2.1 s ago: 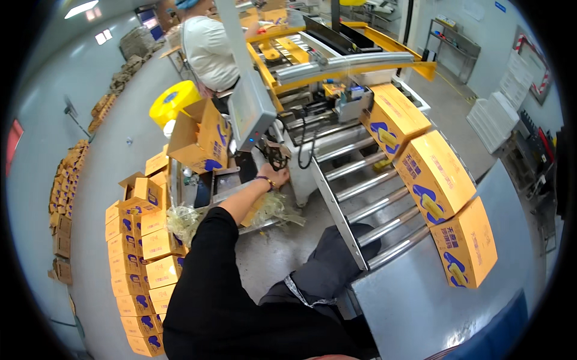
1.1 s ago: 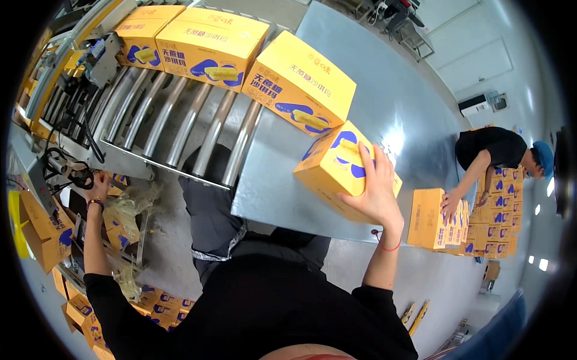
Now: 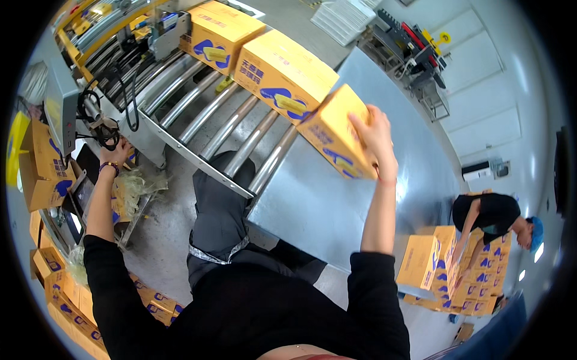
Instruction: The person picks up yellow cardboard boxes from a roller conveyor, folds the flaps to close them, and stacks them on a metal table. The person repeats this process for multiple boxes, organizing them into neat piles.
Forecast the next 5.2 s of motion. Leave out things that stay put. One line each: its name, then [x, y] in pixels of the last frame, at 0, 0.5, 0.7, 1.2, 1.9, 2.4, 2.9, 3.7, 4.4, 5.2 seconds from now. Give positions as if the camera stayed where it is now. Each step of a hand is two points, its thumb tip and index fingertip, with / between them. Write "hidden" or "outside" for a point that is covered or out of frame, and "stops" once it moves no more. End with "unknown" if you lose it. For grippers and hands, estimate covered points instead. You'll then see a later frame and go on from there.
yellow cardboard box: [341, 133] [352, 192] [390, 235] [418, 264] stops
yellow cardboard box: [284, 74] [284, 74] [284, 74] [284, 74] [323, 196] [321, 215] [320, 209] [324, 207] [326, 213] [323, 217]
left hand: [125, 140]/[122, 140] [120, 145]/[115, 147] [117, 145]/[114, 145] [118, 145]/[114, 147] [122, 140]/[118, 139] [146, 196]/[143, 197] [280, 222]/[284, 216] [310, 226]/[312, 218] [303, 233]/[296, 229] [296, 244]/[293, 245]
right hand: [351, 115]/[366, 108] [343, 205]/[369, 166] [386, 234]/[413, 215] [403, 176]/[412, 167] [342, 154]/[343, 158] [352, 174]/[351, 181] [314, 221]/[325, 213] [325, 232]/[328, 219] [334, 204]/[334, 187] [335, 203]/[334, 187]

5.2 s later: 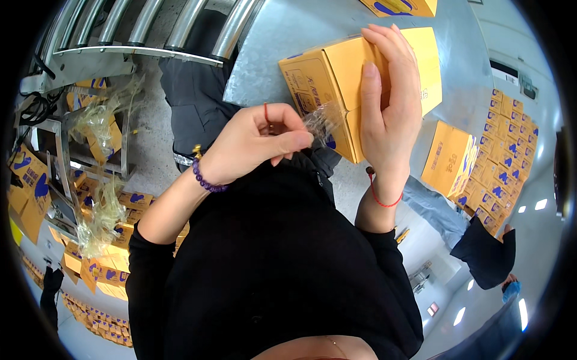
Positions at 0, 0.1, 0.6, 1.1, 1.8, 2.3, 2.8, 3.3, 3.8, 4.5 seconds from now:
yellow cardboard box: [356, 92] [357, 92] [361, 90] [360, 90] [361, 95] [424, 116] [457, 133] [536, 202] stops
yellow cardboard box: [401, 7] [401, 7] [401, 7] [401, 7] [401, 7] [401, 7] [401, 7] outside [448, 97] [498, 153]
left hand: [307, 135]/[303, 135] [300, 132]/[294, 137] [298, 115]/[290, 119] [314, 108]/[295, 113] [283, 99]/[301, 106] [228, 125]/[237, 123] [67, 109]/[64, 102] [77, 84]/[75, 91] [74, 86]/[73, 95] [79, 83]/[75, 91]
right hand: [372, 65]/[371, 38] [372, 65]/[371, 37] [369, 65]/[369, 38] [371, 64]/[368, 36] [379, 47]/[382, 19] [415, 150]/[438, 138] [454, 119]/[471, 127] outside [400, 104]/[444, 74] outside

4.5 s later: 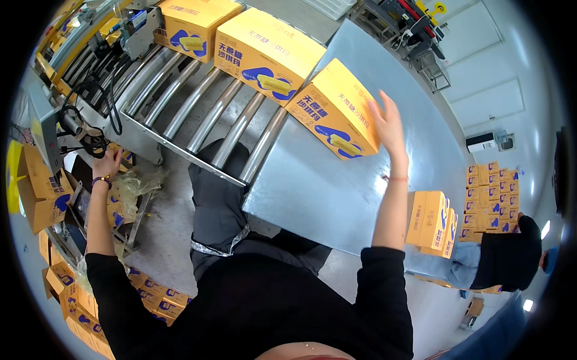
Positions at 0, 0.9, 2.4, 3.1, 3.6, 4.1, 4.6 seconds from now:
yellow cardboard box: [335, 110] [402, 200] [404, 213] [404, 213] [404, 213] hidden hidden
yellow cardboard box: [266, 54] [266, 54] [322, 199] [312, 202] stops
left hand: [120, 148]/[113, 152] [116, 149]/[111, 154] [260, 221]/[264, 214] [292, 214]/[292, 213] [290, 214]/[288, 198] [291, 219]/[292, 215] [277, 219]/[273, 227]
right hand: [369, 101]/[381, 90] [404, 204]/[427, 190] [327, 156]/[333, 156] stops

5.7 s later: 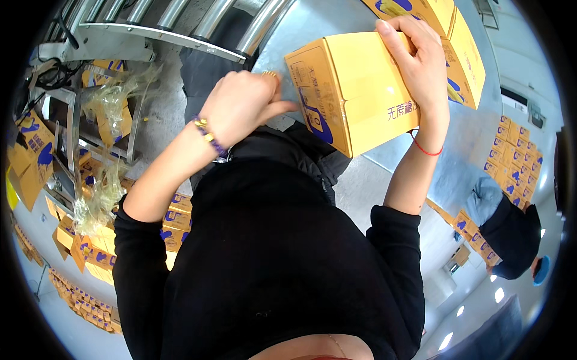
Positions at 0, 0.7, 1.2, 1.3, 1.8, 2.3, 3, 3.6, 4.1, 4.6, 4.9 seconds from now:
yellow cardboard box: [353, 92] [482, 147] [479, 190] [503, 202] [503, 202] [503, 202] [503, 202] hidden hidden hidden hidden
yellow cardboard box: [413, 13] [413, 13] [413, 13] [413, 13] [461, 101] [468, 182] [481, 198] stops
yellow cardboard box: hidden outside outside outside outside outside [418, 24] [441, 169] [455, 177] stops
left hand: [283, 95]/[270, 89] [206, 99]/[227, 103] [81, 94]/[83, 88] [83, 88]/[85, 83] [82, 67]/[85, 74] [80, 72]/[79, 78] [81, 71]/[83, 77] [83, 68]/[83, 75] [79, 67]/[77, 70] [146, 116]/[151, 112] [294, 93]/[308, 69]
right hand: [376, 27]/[388, 34] [465, 146]/[460, 142] [466, 177]/[470, 180] [481, 159]/[485, 158] [425, 117]/[457, 84] [451, 175]/[468, 182] [428, 12]/outside [441, 163]/[467, 165] outside [372, 24]/[378, 29] [380, 22]/[387, 36]

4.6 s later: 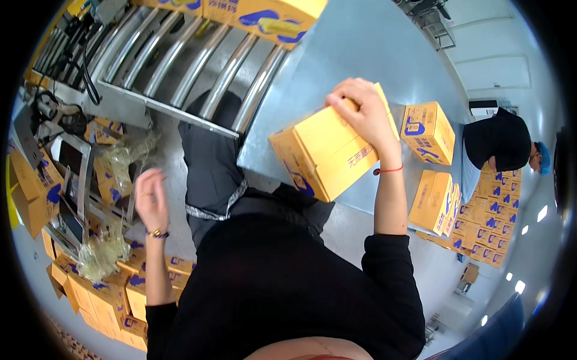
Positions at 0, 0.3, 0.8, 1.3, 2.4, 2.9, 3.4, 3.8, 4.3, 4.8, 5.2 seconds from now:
yellow cardboard box: [332, 146] [330, 151] [346, 157] [341, 155] [341, 148] [335, 150] [331, 158] [322, 157] [331, 157] [327, 162] [315, 162]
left hand: [158, 178]/[162, 175] [279, 160]/[287, 141] [299, 155]/[302, 148] [287, 153]/[290, 141] [294, 158]/[302, 148] [292, 173]/[294, 167] [267, 150]/[268, 154] [285, 186]/[290, 176] [279, 193]/[269, 200] [275, 197]/[266, 198] [259, 162]/[272, 170]
right hand: [331, 97]/[336, 99] [336, 94]/[344, 103] [345, 95]/[352, 105] [346, 96]/[353, 102] [349, 95]/[355, 108] [346, 98]/[353, 111] [346, 97]/[350, 109] [345, 97]/[349, 108] [345, 98]/[352, 111] [346, 97]/[351, 112] [342, 97]/[346, 112]

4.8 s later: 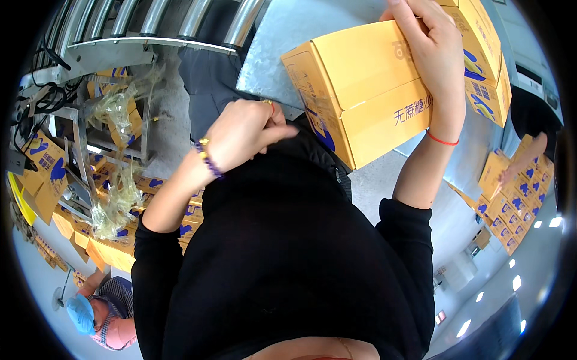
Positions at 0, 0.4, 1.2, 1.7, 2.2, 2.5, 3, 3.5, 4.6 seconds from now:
yellow cardboard box: [361, 92] [339, 96] [482, 137] [536, 190] stops
yellow cardboard box: hidden hidden [455, 26] [455, 26] [471, 85] [483, 129] [521, 228] stops
yellow cardboard box: hidden hidden outside outside outside outside outside outside [490, 188]
left hand: [289, 130]/[277, 131] [264, 86]/[281, 95] [188, 69]/[187, 99] [80, 95]/[79, 100] [85, 84]/[84, 90] [85, 86]/[84, 97] [89, 81]/[87, 87] [87, 86]/[85, 95] [87, 83]/[86, 91]
right hand: outside/[398, 21] outside/[390, 21] [455, 159]/[466, 153] [496, 77]/[505, 74] [431, 98]/[468, 61] [432, 124]/[478, 115] [491, 58]/[498, 55] [348, 7]/outside unknown

